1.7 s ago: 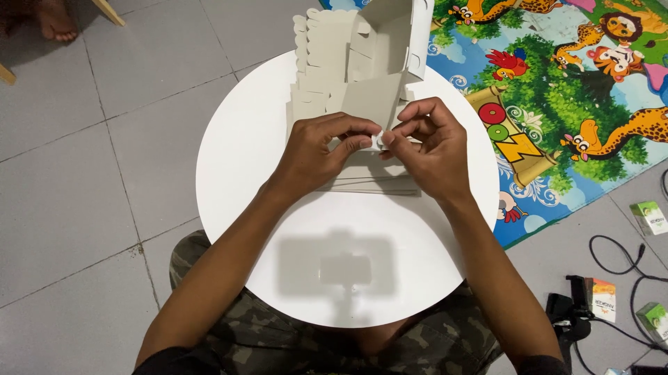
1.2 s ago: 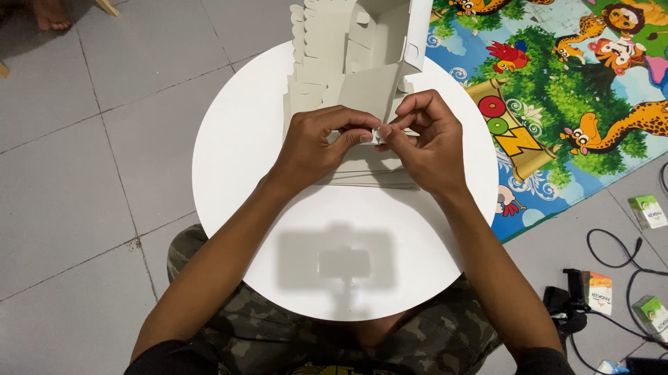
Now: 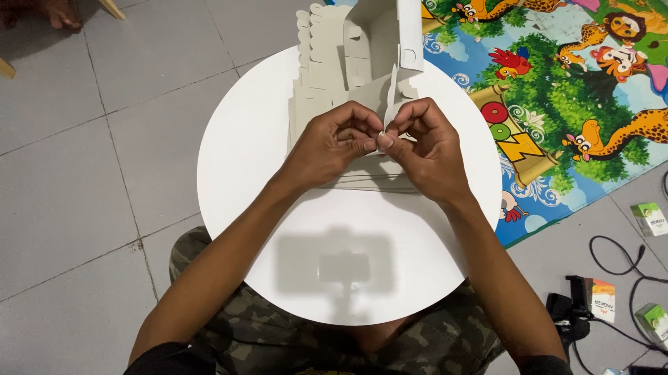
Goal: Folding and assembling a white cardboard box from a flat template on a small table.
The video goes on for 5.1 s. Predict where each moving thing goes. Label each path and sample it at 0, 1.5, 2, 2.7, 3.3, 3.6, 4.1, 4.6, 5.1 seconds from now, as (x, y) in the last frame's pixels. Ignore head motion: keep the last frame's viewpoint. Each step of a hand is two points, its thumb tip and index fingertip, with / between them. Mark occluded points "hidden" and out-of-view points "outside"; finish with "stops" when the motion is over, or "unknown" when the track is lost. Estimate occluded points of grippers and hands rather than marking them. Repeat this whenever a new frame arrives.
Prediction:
white cardboard box: (382, 68) (329, 87) (345, 76) (352, 79) (359, 82) (360, 82) (355, 84) (338, 94) (385, 126)
left hand: (377, 142)/(381, 124) (397, 163)/(401, 105) (359, 114)/(364, 90) (376, 127)/(377, 117) (380, 135)/(383, 127) (379, 135)/(384, 130) (382, 139)/(391, 135) (393, 161)/(393, 144) (335, 105)/(343, 106)
right hand: (381, 137)/(396, 121) (411, 119)/(435, 86) (381, 142)/(404, 131) (388, 142)/(397, 139) (389, 144)/(398, 146) (390, 143)/(397, 145) (393, 141)/(402, 146) (385, 148)/(405, 147) (437, 138)/(462, 80)

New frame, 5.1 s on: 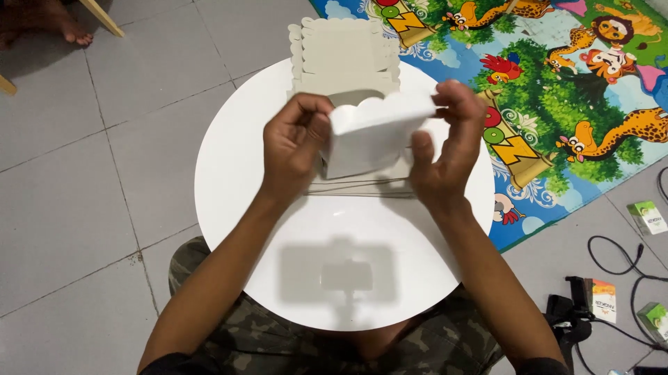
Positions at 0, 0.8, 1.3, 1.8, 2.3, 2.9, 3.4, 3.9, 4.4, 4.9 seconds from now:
white cardboard box: (374, 133) (375, 128) (366, 135) (354, 129) (355, 136) (357, 145) (351, 140) (353, 138) (349, 138) (354, 141)
left hand: (324, 115)/(333, 115) (355, 121)/(335, 100) (343, 105)/(324, 101) (332, 104)/(315, 93) (332, 106)/(329, 106) (364, 133)/(351, 108) (362, 142)/(342, 121) (368, 165)/(344, 129) (363, 166)/(337, 137) (364, 163)/(356, 135)
right hand: (423, 144)/(446, 88) (423, 111)/(436, 79) (407, 109)/(404, 97) (395, 116)/(417, 92) (386, 119)/(396, 102) (384, 145)/(394, 99) (376, 154)/(399, 109) (377, 166)/(392, 113) (384, 165)/(397, 118) (381, 162)/(384, 116)

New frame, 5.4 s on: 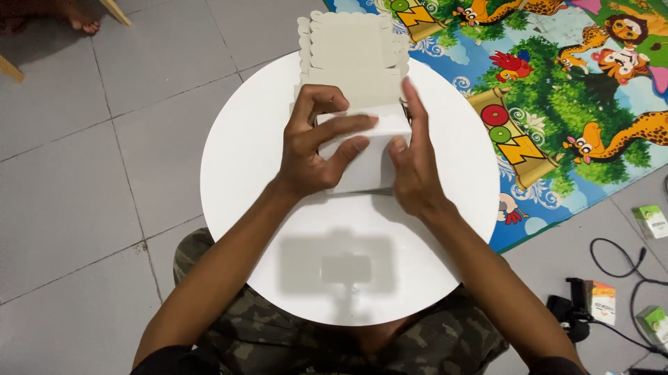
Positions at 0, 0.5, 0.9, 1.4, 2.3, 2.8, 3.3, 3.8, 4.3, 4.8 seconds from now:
white cardboard box: (362, 147) (413, 132) (434, 138) (283, 165) (137, 140) (158, 118) (198, 66) stops
left hand: (365, 138)/(372, 117) (311, 67)/(347, 81) (363, 157)/(322, 110) (300, 187)/(283, 138) (201, 136)/(189, 110) (282, 166)/(242, 119) (274, 149)/(262, 107) (298, 134)/(281, 108) (315, 175)/(288, 156) (312, 165)/(292, 149)
right hand: (395, 139)/(409, 79) (402, 117)/(420, 63) (401, 122)/(386, 102) (334, 154)/(330, 139) (336, 140)/(337, 118) (406, 150)/(423, 138) (401, 149)/(422, 130) (424, 137)/(416, 144) (416, 160)/(426, 144) (410, 162)/(425, 139)

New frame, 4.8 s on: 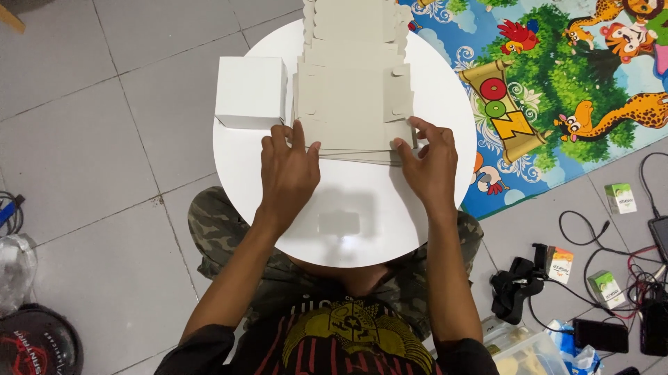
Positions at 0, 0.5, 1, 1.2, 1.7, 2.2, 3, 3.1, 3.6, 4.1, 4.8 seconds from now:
flat cardboard box template: (354, 69) (358, 70) (377, 116) (392, 118) (481, 143) (455, 119) (453, 117) (450, 107) (420, 86) (433, 80) (430, 69)
stack of flat cardboard templates: (353, 77) (353, 77) (353, 77) (353, 77) (353, 110) (345, 92) (350, 78) (351, 77) (349, 77) (356, 77) (363, 108)
left hand: (314, 143)/(298, 126) (332, 156)/(320, 125) (338, 183)/(343, 154) (332, 178)/(326, 153) (353, 200)/(340, 164) (354, 185)/(326, 172) (349, 174)/(309, 105) (347, 172)/(313, 109) (350, 170)/(308, 96) (343, 136)/(296, 83) (354, 90)/(314, 64)
right hand: (401, 142)/(415, 122) (393, 146)/(410, 116) (413, 189)/(411, 152) (448, 190)/(455, 143) (547, 216)/(578, 182) (497, 198)/(521, 163) (496, 190)/(513, 160) (484, 170)/(502, 145) (425, 128)/(429, 109) (463, 111)/(464, 91) (436, 106)/(435, 90)

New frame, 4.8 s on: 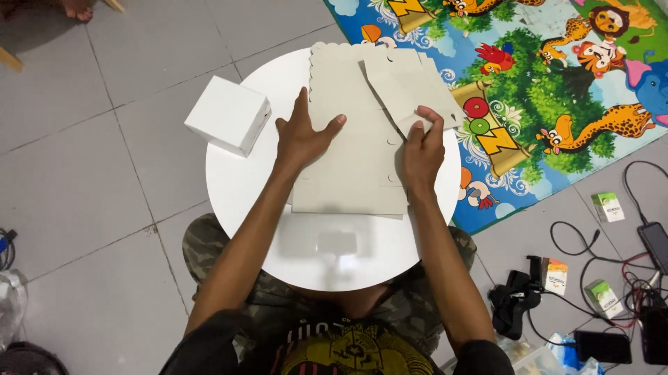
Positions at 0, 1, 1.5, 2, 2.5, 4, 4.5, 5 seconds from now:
white cardboard box: (229, 115) (229, 115) (229, 115) (257, 109) (273, 88) stops
flat cardboard box template: (412, 94) (400, 54) (408, 79) (366, 118) (383, 119) (364, 134) (365, 147) (374, 145)
stack of flat cardboard templates: (351, 133) (354, 130) (358, 75) stops
left hand: (341, 118)/(303, 94) (355, 59)/(323, 62) (276, 124)/(248, 88) (279, 149)/(241, 101) (301, 123)/(247, 77) (365, 183)/(354, 188) (364, 186)/(357, 191) (372, 179)/(363, 187)
right hand: (420, 128)/(418, 113) (423, 81)/(418, 70) (442, 110)/(440, 94) (398, 180)/(390, 164) (416, 184)/(404, 170) (358, 324)/(392, 348) unknown

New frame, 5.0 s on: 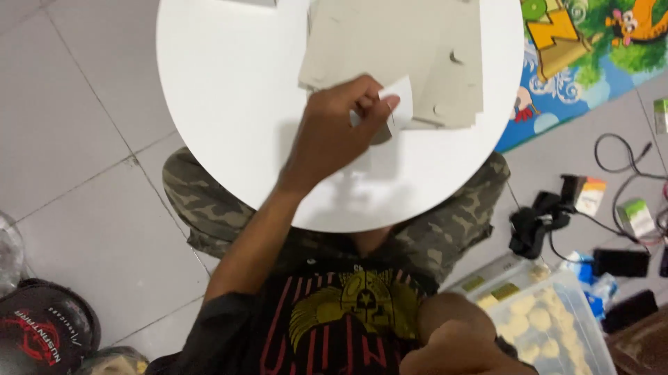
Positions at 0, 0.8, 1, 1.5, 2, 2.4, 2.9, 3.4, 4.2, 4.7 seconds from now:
flat cardboard box template: (395, 47) outside outside (422, 9) (424, 11) (421, 17) (417, 16) (420, 16) outside outside
left hand: (391, 104)/(376, 117) (397, 83)/(387, 94) (395, 67)/(386, 86) (396, 90)/(383, 98) (397, 89)/(383, 97) (401, 94)/(383, 98) (395, 81)/(378, 97) (398, 84)/(380, 99) (389, 101)/(404, 91) (409, 119)/(417, 106)

